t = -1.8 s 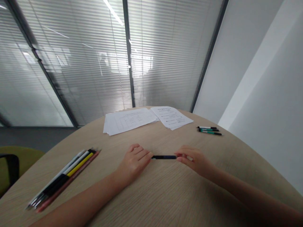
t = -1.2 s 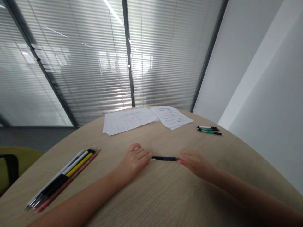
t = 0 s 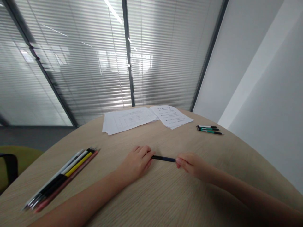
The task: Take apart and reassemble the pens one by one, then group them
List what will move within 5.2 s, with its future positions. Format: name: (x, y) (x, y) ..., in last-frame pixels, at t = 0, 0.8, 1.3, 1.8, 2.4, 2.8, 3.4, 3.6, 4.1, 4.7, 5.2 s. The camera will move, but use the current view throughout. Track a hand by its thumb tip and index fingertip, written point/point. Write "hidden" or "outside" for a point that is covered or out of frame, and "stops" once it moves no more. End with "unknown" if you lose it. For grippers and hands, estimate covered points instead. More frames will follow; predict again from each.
dark blue pen: (160, 158) (160, 161) (160, 165) (160, 163) (160, 163) (162, 166) (161, 162) (161, 164) (162, 166) (165, 168) (170, 159)
left hand: (152, 159)/(155, 154) (153, 161)/(157, 155) (154, 163)/(154, 166) (156, 163)/(156, 163) (158, 165)/(159, 158) (157, 166)/(156, 167) (157, 164)/(158, 161) (156, 164)/(158, 165) (156, 166)/(158, 167) (157, 167)/(160, 165) (159, 168)/(161, 164)

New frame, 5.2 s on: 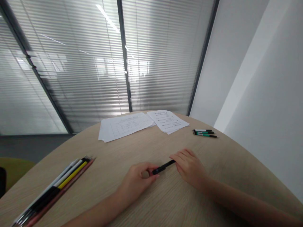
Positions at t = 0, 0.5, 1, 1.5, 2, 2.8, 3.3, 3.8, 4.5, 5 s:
dark blue pen: (167, 165) (186, 164) (200, 159) (199, 163) (198, 162) (197, 159) (193, 139) (202, 138) hidden hidden
left hand: (156, 176)/(158, 171) (154, 171)/(156, 163) (153, 167)/(155, 168) (155, 169)/(156, 175) (156, 172)/(156, 181) (157, 173)/(156, 183) (157, 173)/(155, 183) (157, 173)/(155, 184) (157, 174)/(155, 184) (157, 178)/(154, 187)
right hand: (178, 163)/(170, 160) (177, 165)/(173, 165) (201, 130)/(207, 154) (197, 136)/(197, 143) (196, 133)/(195, 144) (196, 132)/(191, 145) (193, 141)/(189, 139) (204, 137)/(198, 138) unknown

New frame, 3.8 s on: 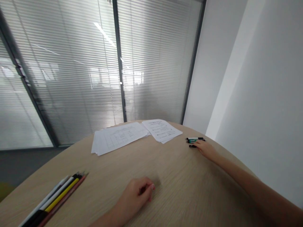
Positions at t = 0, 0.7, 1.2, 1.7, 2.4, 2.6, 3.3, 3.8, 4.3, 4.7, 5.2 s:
yellow and black pen: (54, 202) (54, 202) (54, 202) (54, 202) (54, 202) (54, 202) (51, 208) (49, 211) (81, 190) (130, 166) (159, 206)
left hand: (153, 186)/(151, 198) (153, 187)/(151, 198) (153, 191)/(151, 202) (153, 194)/(153, 201) (154, 194)/(154, 202) (153, 193)/(154, 201) (108, 167)/(111, 171) (82, 179)/(79, 176) (93, 160)/(86, 165) (122, 147)/(122, 151) (152, 180)/(151, 188)

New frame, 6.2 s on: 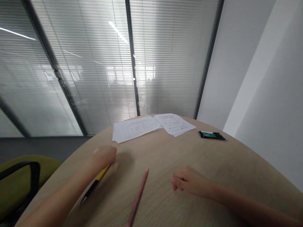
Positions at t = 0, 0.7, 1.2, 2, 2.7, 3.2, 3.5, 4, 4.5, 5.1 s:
pink pen: (139, 197) (139, 197) (168, 186) (190, 155) (197, 160) (197, 162) (196, 163) (190, 159) (172, 160) (169, 153)
left hand: (115, 161)/(114, 161) (151, 181)/(138, 186) (171, 168)/(167, 180) (157, 158)/(161, 162) (161, 160)/(163, 166) (162, 161)/(163, 167) (162, 161)/(163, 167) (164, 165)/(164, 171) (165, 164)/(167, 179) (155, 161)/(158, 162)
right hand: (172, 179)/(174, 192) (172, 180)/(174, 192) (172, 167)/(167, 177) (187, 144)/(188, 152) (196, 135)/(204, 151) (197, 135)/(204, 152) (197, 136)/(204, 153) (189, 137)/(192, 147) (182, 148)/(179, 154) (186, 148)/(186, 162)

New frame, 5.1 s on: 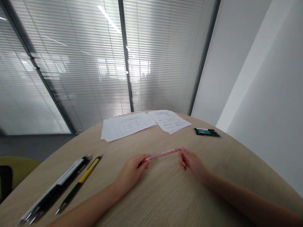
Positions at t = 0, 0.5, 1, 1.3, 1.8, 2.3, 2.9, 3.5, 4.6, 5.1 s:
pink pen: (163, 154) (161, 154) (155, 162) (161, 163) (163, 164) (163, 157) (162, 156) (162, 154) (161, 155) (161, 156)
left hand: (149, 161)/(152, 162) (151, 157)/(154, 158) (162, 166)/(166, 167) (162, 175)/(161, 187) (155, 170)/(154, 165) (148, 162)/(149, 163) (147, 156)/(144, 168) (149, 158)/(148, 155) (150, 160)/(148, 154) (151, 162)/(149, 153)
right hand: (182, 147)/(182, 162) (176, 151)/(181, 164) (164, 187)/(173, 193) (175, 178)/(172, 189) (175, 153)/(175, 157) (178, 149)/(180, 161) (180, 149)/(184, 161) (181, 147)/(186, 159) (180, 148)/(184, 161) (180, 149)/(184, 161)

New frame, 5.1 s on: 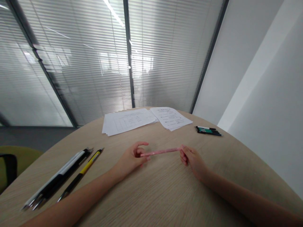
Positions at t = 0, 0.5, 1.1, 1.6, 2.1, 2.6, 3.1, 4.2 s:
pink pen: (160, 152) (162, 150) (154, 146) (145, 142) (142, 143) (142, 144) (145, 145) (163, 164)
pen ink refill with tip: hidden hidden (175, 148) (172, 144) (167, 147) (169, 152) (169, 151) (165, 161)
left hand: (151, 157)/(149, 148) (148, 150)/(147, 156) (140, 143)/(141, 145) (131, 139)/(131, 141) (131, 138)/(130, 142) (130, 137)/(128, 141) (131, 138)/(130, 141) (150, 152)/(153, 156)
right hand: (180, 145)/(184, 158) (180, 145)/(183, 158) (181, 145)/(183, 156) (185, 143)/(187, 153) (181, 147)/(181, 154) (174, 154)/(172, 157) (177, 148)/(175, 152) (174, 157)/(174, 160)

